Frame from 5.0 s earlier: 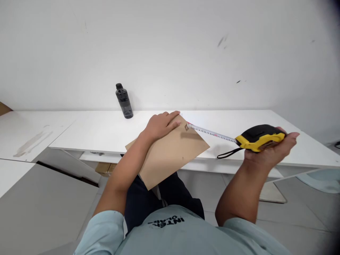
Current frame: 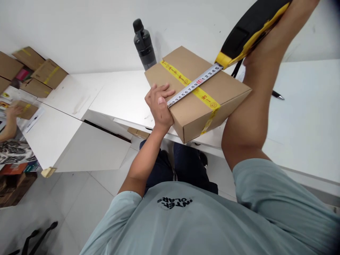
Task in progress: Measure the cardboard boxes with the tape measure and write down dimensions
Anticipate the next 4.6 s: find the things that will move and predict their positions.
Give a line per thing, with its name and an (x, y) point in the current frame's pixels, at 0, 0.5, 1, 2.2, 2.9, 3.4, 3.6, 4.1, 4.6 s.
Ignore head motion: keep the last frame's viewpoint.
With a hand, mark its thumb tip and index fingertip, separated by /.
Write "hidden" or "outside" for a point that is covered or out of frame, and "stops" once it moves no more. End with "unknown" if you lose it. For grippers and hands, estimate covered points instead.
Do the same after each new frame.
cardboard box with yellow tape: (195, 94) (166, 114) (159, 118) (161, 105) (150, 80) (144, 90) stops
yellow and black tape measure: (252, 32) outside (178, 55) (150, 84) (143, 67) (152, 73) stops
red and black pen: (277, 95) (277, 95) (277, 95) (277, 95) (262, 78) (239, 90) (241, 86) (272, 102) (265, 93)
sheet of paper with handwritten notes: (290, 106) (290, 106) (290, 106) (290, 106) (253, 87) (256, 83) (257, 78) (244, 78) (244, 78)
left hand: (168, 89)/(174, 87) (104, 126)/(135, 117) (115, 143)/(116, 123) (174, 113)/(158, 88) (161, 87)/(151, 64) (235, 88)/(234, 79) (229, 93)/(228, 74) (243, 76)/(227, 70) (231, 89)/(225, 76)

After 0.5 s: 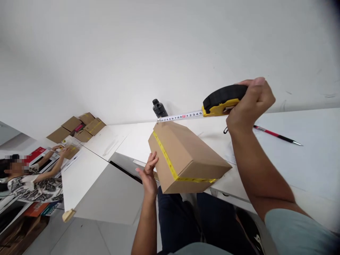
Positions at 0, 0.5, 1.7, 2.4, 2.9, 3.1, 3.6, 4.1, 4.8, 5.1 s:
cardboard box with yellow tape: (186, 157) (179, 162) (178, 150) (169, 131) (165, 137) stops
yellow and black tape measure: (224, 101) (187, 125) (178, 132) (167, 117) (163, 123) stops
red and black pen: (277, 135) (277, 135) (277, 135) (274, 127) (254, 138) (254, 135) (289, 152) (277, 143) (281, 144) (282, 142)
sheet of paper with handwritten notes: (279, 149) (279, 149) (279, 149) (270, 135) (268, 133) (265, 129) (250, 131) stops
left hand: (136, 168)/(158, 161) (142, 183)/(143, 165) (190, 159)/(175, 140) (177, 138)/(169, 123) (248, 137)/(245, 128) (245, 141)/(238, 124) (247, 130)/(233, 123) (245, 137)/(235, 126) (245, 137)/(236, 126) (249, 136)/(237, 127)
right hand: (268, 77)/(235, 91) (207, 101)/(188, 116) (170, 126)/(175, 133) (272, 141)/(290, 129) (251, 137)/(261, 133) (254, 135)/(258, 138) (247, 137)/(266, 141) (248, 135)/(255, 147) (250, 137)/(256, 147) (251, 137)/(257, 148)

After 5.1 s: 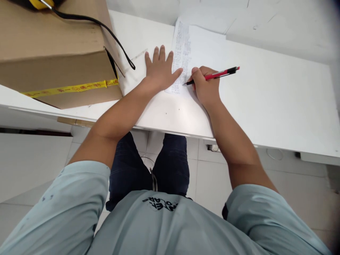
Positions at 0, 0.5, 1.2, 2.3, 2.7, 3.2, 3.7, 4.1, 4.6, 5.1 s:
red and black pen: (212, 76) (214, 75) (215, 74) (210, 75) (207, 72) (210, 72) (220, 70) (216, 71) (228, 68) (226, 72)
left hand: (189, 66)/(175, 55) (184, 68)/(172, 51) (182, 68)/(172, 51) (177, 69)/(165, 53) (175, 68)/(163, 53) (177, 68)/(166, 53) (180, 69)/(172, 54) (184, 68)/(179, 51) (180, 68)/(170, 52) (178, 73)/(168, 57)
right hand: (191, 68)/(190, 83) (195, 62)/(193, 82) (196, 60)/(194, 80) (194, 63)/(192, 82) (192, 65)/(190, 81) (194, 64)/(192, 80) (201, 66)/(197, 79) (205, 53)/(206, 75) (222, 47)/(213, 69) (218, 70)/(226, 58)

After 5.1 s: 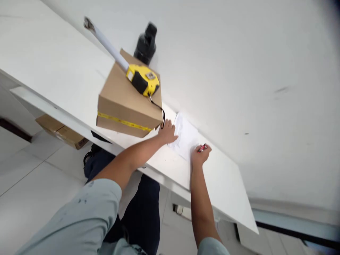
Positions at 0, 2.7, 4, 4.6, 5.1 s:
cardboard box with yellow tape: (127, 99) (127, 99) (136, 103) (136, 103) (140, 106)
yellow and black tape measure: (143, 80) (180, 106) (174, 107) stops
left hand: (179, 137)/(174, 125) (169, 158)/(164, 159) (144, 95)/(136, 86) (146, 95)/(137, 86) (150, 80)/(142, 91)
right hand: (200, 146)/(204, 142) (172, 115)/(182, 109) (171, 113)/(179, 100) (165, 115)/(174, 96) (165, 116)/(169, 100)

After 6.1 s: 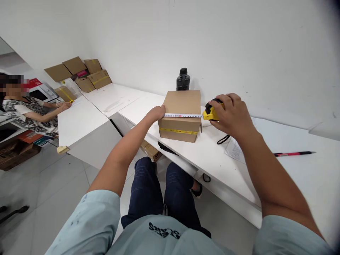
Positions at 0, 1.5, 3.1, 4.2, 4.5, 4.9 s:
cardboard box with yellow tape: (181, 116) hidden (200, 136) (186, 131) stops
yellow and black tape measure: (214, 110) (220, 103) (298, 113) (219, 112) (214, 116) (213, 119)
right hand: (211, 117)/(207, 104) (216, 116)/(209, 97) (230, 126)/(328, 57) (211, 110)/(216, 97) (206, 114)/(210, 103) (205, 117)/(207, 107)

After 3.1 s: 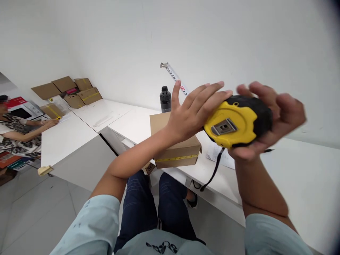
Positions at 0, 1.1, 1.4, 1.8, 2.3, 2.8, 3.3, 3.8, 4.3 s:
cardboard box with yellow tape: (175, 144) (173, 140) (172, 141) (172, 140) (174, 141) (175, 139) (172, 134) stops
yellow and black tape measure: (237, 122) (194, 123) (190, 126) (189, 129) (192, 132) (193, 131) (190, 132) (189, 135) (184, 137)
left hand: (220, 105)/(222, 92) (171, 115)/(165, 112) (170, 115)/(164, 114) (169, 115)/(161, 115) (169, 115)/(162, 116) (170, 114)/(162, 114) (166, 108)/(159, 111) (172, 109)/(160, 111) (170, 111)/(167, 107)
right hand: (198, 134)/(238, 87) (187, 121)/(189, 111) (184, 125)/(185, 116) (183, 128)/(183, 119) (184, 131)/(183, 122) (186, 131)/(183, 121) (186, 134)/(182, 125) (184, 135)/(179, 127) (180, 140)/(175, 131)

